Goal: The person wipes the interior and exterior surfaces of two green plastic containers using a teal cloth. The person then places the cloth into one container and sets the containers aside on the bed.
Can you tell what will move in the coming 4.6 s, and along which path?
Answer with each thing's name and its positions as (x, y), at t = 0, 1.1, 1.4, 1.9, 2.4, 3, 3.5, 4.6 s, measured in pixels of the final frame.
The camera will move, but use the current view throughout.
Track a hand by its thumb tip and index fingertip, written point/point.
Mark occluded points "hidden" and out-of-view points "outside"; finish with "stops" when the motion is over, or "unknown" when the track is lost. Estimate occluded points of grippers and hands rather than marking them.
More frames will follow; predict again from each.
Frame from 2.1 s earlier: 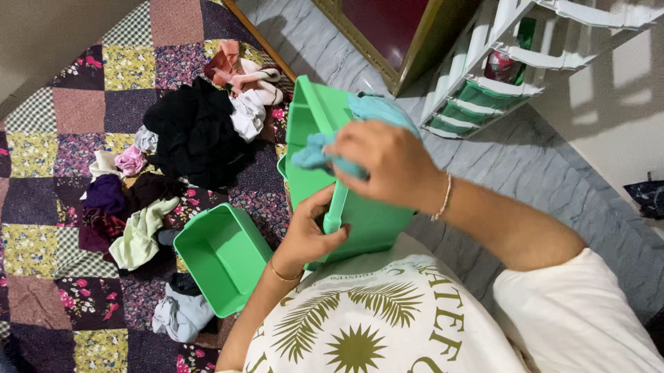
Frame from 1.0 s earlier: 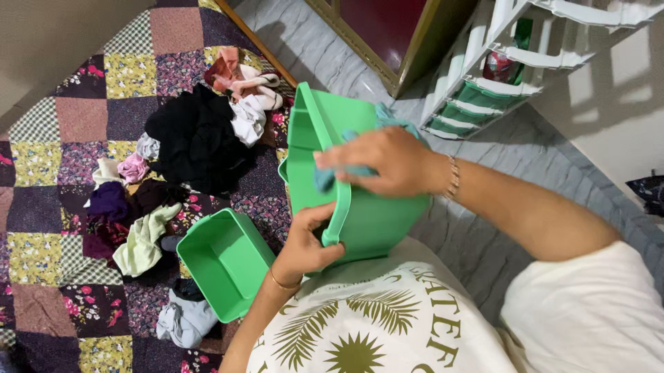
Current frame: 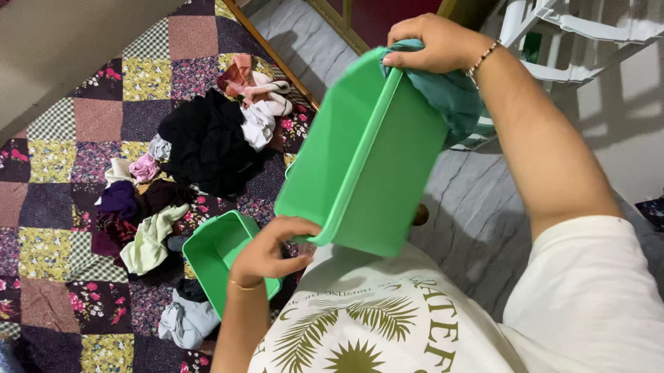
green plastic container: (365, 155) (329, 169) (327, 171) (313, 157) (309, 166) (286, 146) (301, 147) (336, 193)
teal cloth: (444, 93) (333, 182) (381, 175) (355, 188) (350, 169) (350, 174) (345, 130) (333, 173)
left hand: (309, 258)/(323, 237) (314, 178)/(318, 176) (341, 196)/(335, 176) (262, 153)/(282, 143) (261, 160)/(280, 144) (222, 163)/(244, 139) (250, 163)/(272, 146) (291, 161)/(327, 158)
right hand: (388, 66)/(396, 59) (330, 203)/(296, 182) (338, 119)/(328, 103) (318, 210)/(313, 202) (327, 131)/(317, 91) (348, 176)/(336, 156) (337, 150)/(342, 112) (336, 199)/(325, 182)

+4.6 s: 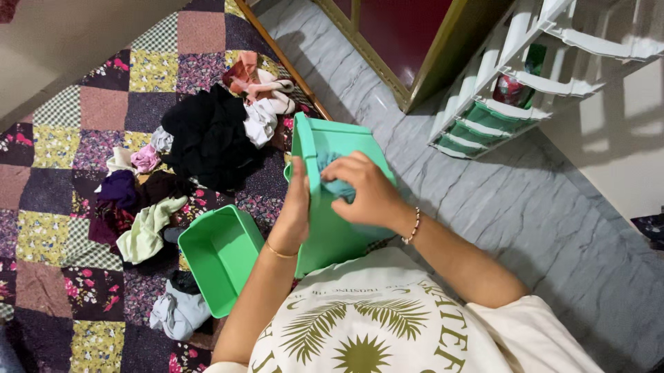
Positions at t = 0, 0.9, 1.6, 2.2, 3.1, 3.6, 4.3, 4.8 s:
green plastic container: (337, 197) (345, 165) (335, 158) (340, 158) (333, 194) (332, 190) (335, 177) (334, 180)
teal cloth: (336, 176) (338, 179) (348, 173) (336, 193) (400, 184) (346, 182) (381, 199) (368, 143)
left hand: (295, 162)/(331, 162) (321, 195)/(324, 202) (298, 192)/(312, 191) (312, 199)/(319, 200) (272, 190)/(301, 169) (310, 164)/(328, 162) (293, 168)/(320, 164) (271, 169)/(295, 157)
right hand: (338, 203)/(328, 185) (349, 208)/(331, 190) (366, 216)/(340, 190) (342, 211)/(323, 193) (400, 178)/(388, 144) (332, 210)/(324, 184) (331, 215)/(320, 200) (378, 159)/(368, 135)

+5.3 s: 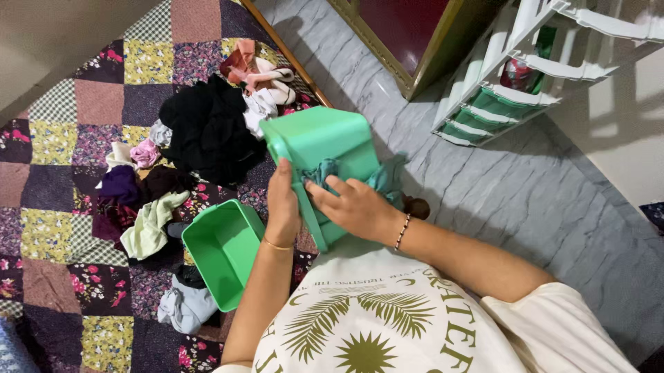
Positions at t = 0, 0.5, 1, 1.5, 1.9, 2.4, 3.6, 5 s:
green plastic container: (327, 168) (314, 160) (320, 165) (344, 187) (339, 174) (334, 162) (290, 116) (354, 164)
teal cloth: (353, 178) (381, 176) (359, 155) (307, 161) (317, 149) (324, 157) (364, 200) (354, 140)
left hand: (281, 160)/(302, 152) (284, 175)/(299, 164) (270, 161)/(296, 149) (302, 187)/(319, 160) (317, 182)/(324, 158) (314, 179)/(320, 169) (289, 183)/(304, 175) (326, 209)/(334, 187)
right hand: (329, 204)/(315, 192) (374, 143)/(368, 107) (367, 180)/(351, 164) (333, 180)/(304, 158) (333, 174)/(322, 151) (337, 175)/(324, 149) (377, 172)/(367, 155) (365, 160)/(344, 136)

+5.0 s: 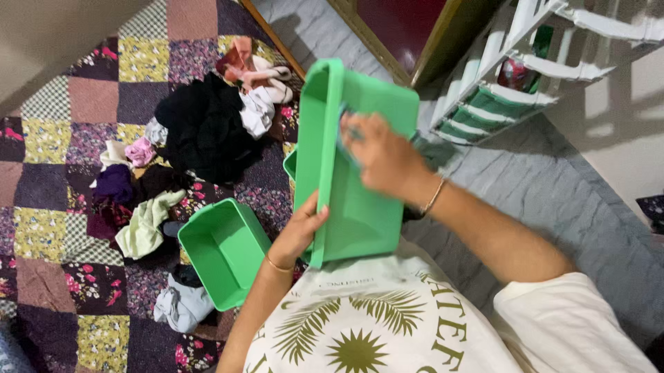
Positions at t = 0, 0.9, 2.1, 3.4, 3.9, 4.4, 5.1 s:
green plastic container: (355, 164) (342, 157) (334, 170) (340, 176) (349, 186) (324, 167) (349, 181)
teal cloth: (355, 140) (370, 92) (408, 126) (395, 197) (366, 165) (377, 204) (370, 179)
left hand: (327, 209)/(335, 187) (305, 197)/(308, 173) (285, 148)/(292, 124) (318, 177)/(315, 202) (329, 204)/(317, 218) (286, 198)/(284, 211) (322, 218)/(317, 233)
right hand: (366, 159)/(345, 136) (381, 120)/(358, 96) (412, 117)/(384, 100) (354, 249)/(340, 241) (357, 172)/(354, 154) (390, 213)/(379, 202) (362, 166)/(351, 153)

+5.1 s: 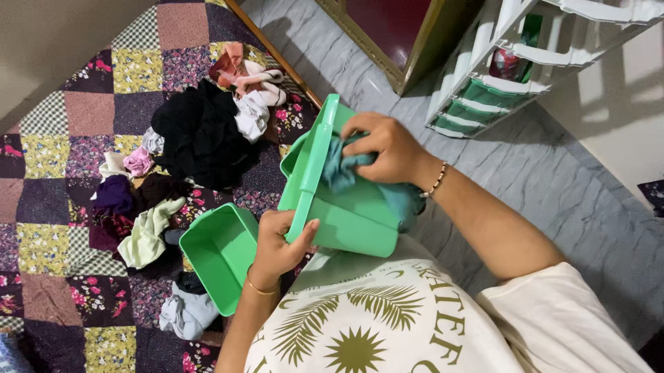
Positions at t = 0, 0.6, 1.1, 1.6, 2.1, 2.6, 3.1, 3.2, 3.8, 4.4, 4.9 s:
green plastic container: (342, 181) (346, 187) (345, 183) (348, 182) (347, 180) (344, 185) (348, 178) (345, 178) (329, 197) (319, 171) (327, 185)
teal cloth: (363, 178) (365, 163) (356, 181) (356, 185) (373, 193) (386, 177) (366, 200) (366, 172) (385, 141) (358, 148) (372, 179)
left hand: (317, 219)/(312, 234) (325, 220)/(314, 232) (323, 205)/(314, 218) (324, 210)/(312, 223) (314, 209)/(309, 222) (314, 221)/(310, 233) (320, 214)/(312, 230) (318, 217)/(311, 231) (286, 204)/(300, 186) (299, 161)/(315, 156) (302, 167)/(319, 164)
right hand: (355, 165)/(343, 153) (360, 162)/(346, 148) (348, 202)/(335, 184) (352, 204)/(339, 192) (396, 199)/(371, 191) (400, 176)/(383, 167) (371, 216)/(355, 202) (384, 177)/(370, 165) (388, 146)/(375, 116) (321, 171)/(327, 159) (329, 188)/(333, 170)

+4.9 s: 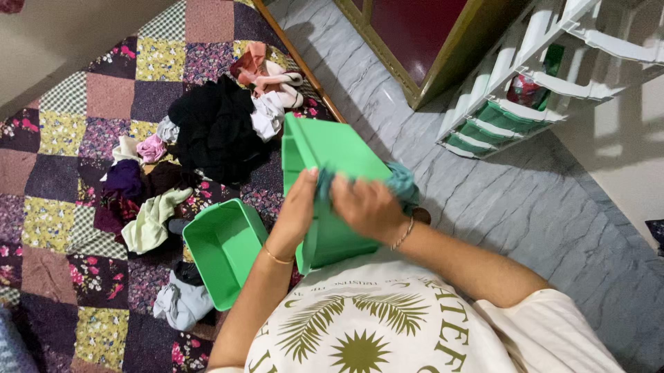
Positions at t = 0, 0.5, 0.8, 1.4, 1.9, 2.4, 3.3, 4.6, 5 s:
green plastic container: (334, 189) (326, 187) (321, 185) (332, 166) (376, 162) (381, 163) (379, 155) (313, 166) (333, 186)
teal cloth: (379, 186) (371, 190) (374, 153) (388, 201) (388, 142) (370, 171) (405, 180) (315, 127) (393, 171)
left hand: (311, 170)/(328, 168) (294, 173)/(304, 167) (290, 179)/(304, 170) (330, 195)/(330, 195) (332, 209)/(342, 197) (354, 229)/(354, 206) (328, 214)/(339, 202) (352, 153)/(342, 120) (339, 177)/(340, 157)
right hand: (336, 191)/(342, 175) (333, 218)/(335, 207) (373, 169)/(375, 161) (377, 156)/(381, 157) (369, 136)/(374, 122) (362, 186)/(364, 177) (353, 228)/(343, 222) (315, 111)/(324, 110) (328, 108)/(322, 103)

